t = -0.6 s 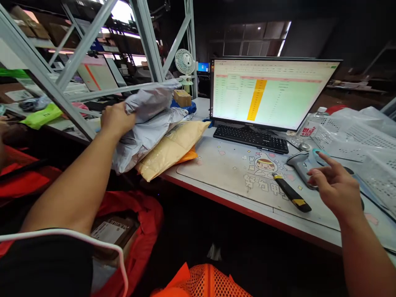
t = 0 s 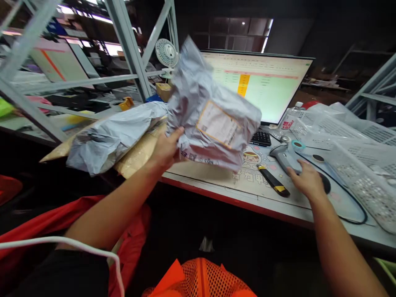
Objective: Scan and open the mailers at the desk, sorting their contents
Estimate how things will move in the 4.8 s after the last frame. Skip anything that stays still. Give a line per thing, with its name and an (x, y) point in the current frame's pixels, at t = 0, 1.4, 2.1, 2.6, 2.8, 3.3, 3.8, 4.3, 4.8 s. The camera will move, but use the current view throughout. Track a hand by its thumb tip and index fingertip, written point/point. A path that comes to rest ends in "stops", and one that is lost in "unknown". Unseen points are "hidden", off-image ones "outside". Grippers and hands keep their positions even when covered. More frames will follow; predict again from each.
gray poly mailer with yellow-bordered label: (210, 120) (220, 162) (208, 156) (208, 155) (210, 155) (216, 155) (220, 134) (223, 158) (207, 164)
gray barcode scanner: (285, 157) (286, 149) (285, 158) stops
black and yellow utility knife: (273, 181) (273, 181) (273, 181) (273, 181) (271, 179) (266, 175) (279, 171) (231, 175) (270, 169)
left hand: (184, 126)/(182, 128) (195, 158)/(194, 164) (182, 156)/(181, 167) (183, 156)/(182, 167) (184, 156)/(184, 165) (210, 179)/(209, 161) (192, 138)/(195, 142) (201, 143)/(202, 143) (193, 144)/(191, 137)
right hand: (288, 167)/(298, 161) (279, 158)/(284, 157) (245, 140)/(250, 133) (242, 140)/(248, 133) (242, 141)/(247, 133) (266, 178)/(268, 171) (278, 175)/(277, 167) (243, 185)/(233, 173) (272, 173)/(270, 166)

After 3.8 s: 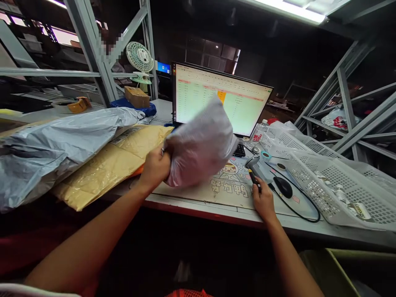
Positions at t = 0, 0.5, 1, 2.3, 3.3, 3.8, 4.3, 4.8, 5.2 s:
gray poly mailer with yellow-bordered label: (201, 147) (204, 171) (188, 178) (187, 198) (220, 242) hidden hidden hidden hidden
white and cream bag marked 0970: hidden hidden hidden (194, 175) (200, 165) (205, 158) (198, 166) (196, 186) (195, 189)
black and yellow utility knife: (255, 181) (217, 196) (247, 180) (252, 186) stops
left hand: (171, 151)/(174, 155) (181, 156)/(181, 155) (172, 157)/(168, 148) (180, 152)/(175, 153) unknown
right hand: (254, 184)/(253, 177) (226, 200)/(216, 189) (249, 182)/(246, 176) (207, 216)/(201, 216) (255, 204)/(232, 185) unknown

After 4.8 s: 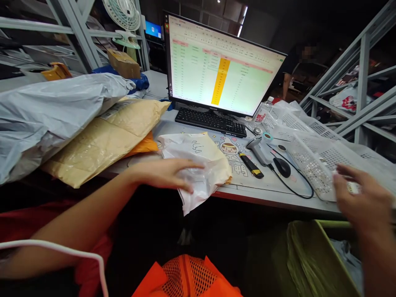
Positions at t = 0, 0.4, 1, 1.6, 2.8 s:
white and cream bag marked 0970: (197, 165) (195, 168) (192, 168) (191, 171) (190, 173)
gray barcode scanner: (260, 150) (260, 150) (260, 150) (260, 150) (240, 147)
left hand: (197, 185)/(206, 164) (224, 180)/(224, 166) (204, 207)/(216, 190) (222, 178)/(219, 165) (222, 179)/(218, 165)
right hand: (316, 166)/(315, 156) (213, 138)/(209, 132) (213, 142)/(216, 136) (214, 143)/(221, 136) (244, 159)/(242, 156)

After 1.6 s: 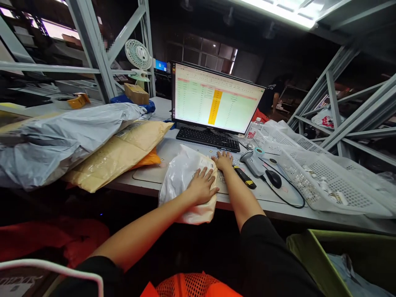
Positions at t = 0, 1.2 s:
gray barcode scanner: (252, 163) (232, 160)
right hand: (210, 158)/(217, 152) (237, 170)/(234, 168)

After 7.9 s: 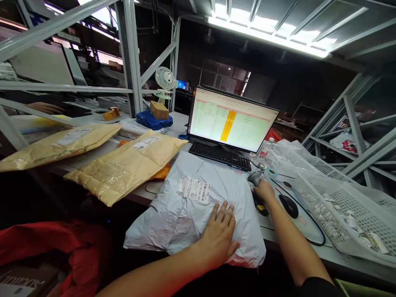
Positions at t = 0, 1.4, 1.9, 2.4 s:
large gray poly mailer with white label: (201, 210) (199, 212) (208, 213) (210, 209)
gray barcode scanner: (257, 177) (233, 186) (267, 183) (272, 189)
left hand: (243, 245)/(235, 217) (242, 247)/(234, 217) (196, 196)/(197, 178) (187, 198)/(190, 184)
right hand: (254, 189)/(258, 182) (240, 198)/(241, 198) (263, 190)/(265, 185) unknown

